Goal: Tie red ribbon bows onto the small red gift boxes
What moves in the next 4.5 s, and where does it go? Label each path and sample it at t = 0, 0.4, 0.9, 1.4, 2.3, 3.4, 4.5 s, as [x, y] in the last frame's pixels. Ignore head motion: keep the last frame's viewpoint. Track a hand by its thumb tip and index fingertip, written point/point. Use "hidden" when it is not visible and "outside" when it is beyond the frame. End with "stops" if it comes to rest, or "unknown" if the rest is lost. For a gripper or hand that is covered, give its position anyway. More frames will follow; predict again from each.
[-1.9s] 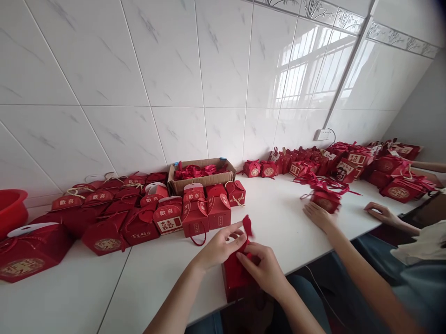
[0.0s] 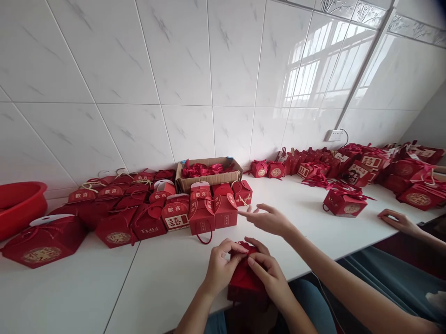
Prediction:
red gift box with red cord handle: [246, 280] [245, 275] [244, 276] [244, 277] [244, 278] [247, 280] [248, 264]
red satin ribbon: [246, 250] [245, 248] [245, 255] [245, 260] [246, 259] [253, 260] [250, 257]
left hand: [243, 251]/[246, 253] [242, 257]/[245, 255] [239, 256]/[241, 258] [236, 256]/[241, 259] [236, 253]/[239, 258] [250, 257]/[249, 263] [230, 252]/[230, 246]
right hand: [248, 257]/[244, 266] [249, 254]/[241, 258] [252, 255]/[244, 246] [247, 249]/[242, 248] [256, 259]/[240, 272] [260, 243]/[269, 246] [251, 305]/[276, 244]

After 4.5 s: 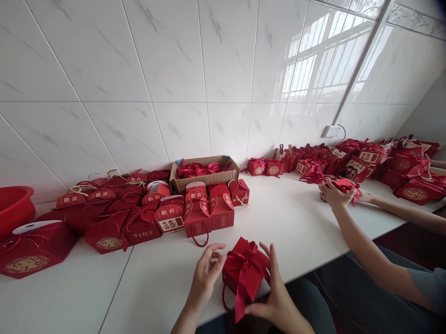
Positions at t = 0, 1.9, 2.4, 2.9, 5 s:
red gift box with red cord handle: [245, 270] [285, 173] stops
red gift box with gold rope handle: [239, 192] [239, 192] [239, 192] [239, 192] [249, 203]
red satin ribbon: hidden [233, 260] [248, 275] [245, 272] hidden
left hand: [226, 257]/[227, 250] [230, 280]/[230, 275] [224, 276]/[225, 273] [227, 284]/[229, 280] [258, 211]/[255, 200]
right hand: [249, 312]/[274, 246] [239, 293]/[228, 288] [298, 231]/[293, 227] [241, 223]/[241, 210] [352, 179]/[344, 176]

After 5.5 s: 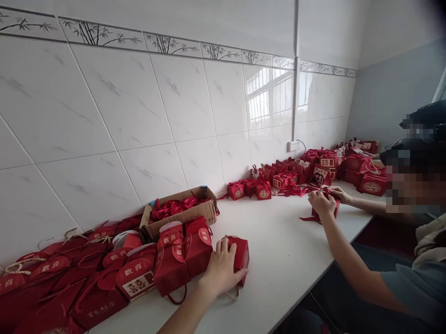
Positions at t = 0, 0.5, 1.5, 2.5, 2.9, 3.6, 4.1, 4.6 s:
red gift box with gold rope handle: [236, 259] [219, 304] [206, 329] [203, 329] outside outside [197, 332] [197, 332]
red satin ribbon: hidden [278, 321] [227, 308] outside [199, 326] outside [204, 316] [231, 326]
left hand: [246, 269]/[236, 247] [212, 291]/[210, 272] [207, 315]/[215, 301] outside/[191, 331] [175, 329]/[178, 312] [181, 320]/outside [150, 330]/[147, 330] [197, 314]/outside
right hand: [331, 181]/[321, 199] [272, 308]/[282, 329] [218, 305]/[230, 319] [275, 308]/[286, 331] [196, 300]/[198, 318] [195, 318]/[194, 330] [248, 304]/[244, 300] [247, 319]/outside

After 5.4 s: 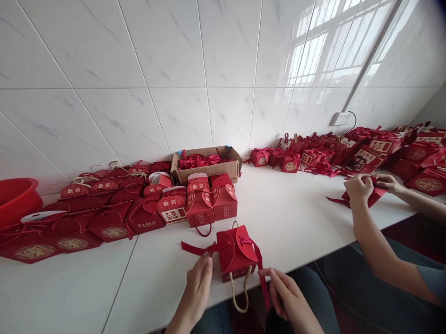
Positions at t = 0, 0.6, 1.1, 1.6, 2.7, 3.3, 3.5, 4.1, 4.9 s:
red satin ribbon: [244, 244] [238, 241] [242, 234] [242, 229] [252, 202] [242, 222] [245, 209] [245, 246] [243, 248]
left hand: [211, 259]/[215, 254] [184, 233]/[191, 231] [189, 216]/[195, 209] [209, 199]/[213, 199] [252, 207]/[236, 190] [237, 208]/[239, 205] [233, 212]/[231, 198] [199, 244]/[198, 240] [235, 244]/[222, 253]
right hand: [268, 267]/[256, 277] [265, 238]/[262, 245] [273, 208]/[270, 203] [253, 195]/[246, 203] [250, 209]/[243, 213] [257, 228]/[242, 225] [264, 215]/[251, 205] [293, 253]/[290, 242] [257, 247]/[267, 262]

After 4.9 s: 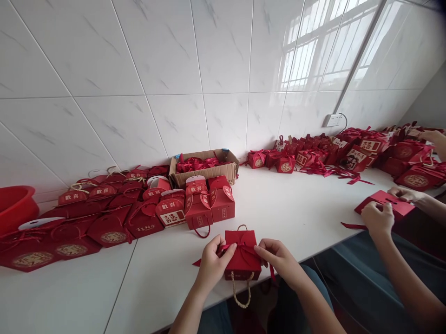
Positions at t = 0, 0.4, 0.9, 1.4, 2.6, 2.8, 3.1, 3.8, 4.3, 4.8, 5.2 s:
red gift box with gold rope handle: [241, 255] [241, 255] [241, 255] [243, 260] [241, 266] [240, 265] [242, 267] [244, 270] [242, 266] [239, 267] [236, 268]
red satin ribbon: [241, 248] [242, 249] [240, 248] [232, 245] [240, 240] [241, 240] [242, 245] [241, 246] [240, 251] [241, 253] [241, 255]
left hand: [234, 243]/[222, 253] [233, 244]/[221, 253] [235, 244]/[223, 254] [219, 242]/[212, 250] [235, 248]/[236, 250] [231, 243]/[236, 248] [236, 244]/[238, 245] [238, 244]/[239, 237] [234, 251]/[239, 253] [230, 250]/[236, 254] [227, 249]/[235, 254]
right hand: [254, 245]/[264, 260] [262, 245]/[266, 259] [247, 244]/[242, 247] [246, 239]/[237, 237] [245, 247]/[239, 248] [247, 244]/[240, 249] [245, 243]/[240, 256] [243, 250]/[241, 262] [252, 239]/[241, 247] [249, 257]/[241, 246] [246, 246]/[237, 249]

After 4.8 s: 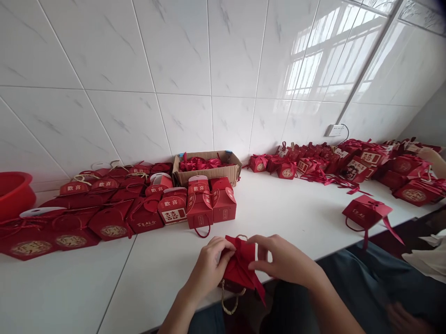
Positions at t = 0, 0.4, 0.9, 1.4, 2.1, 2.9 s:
red gift box with gold rope handle: [239, 267] [237, 269] [237, 268] [235, 265] [240, 266] [241, 280]
red satin ribbon: [242, 254] [242, 255] [242, 257] [239, 253] [245, 251] [245, 275]
left hand: [231, 250]/[237, 255] [229, 249]/[237, 254] [237, 252]/[234, 257] [231, 247]/[225, 248] [245, 246]/[234, 253] [242, 270]/[232, 260]
right hand: [250, 258]/[242, 246] [247, 247]/[238, 249] [253, 252]/[233, 261] [252, 254]/[235, 263] [251, 236]/[256, 235] [270, 329]/[241, 242]

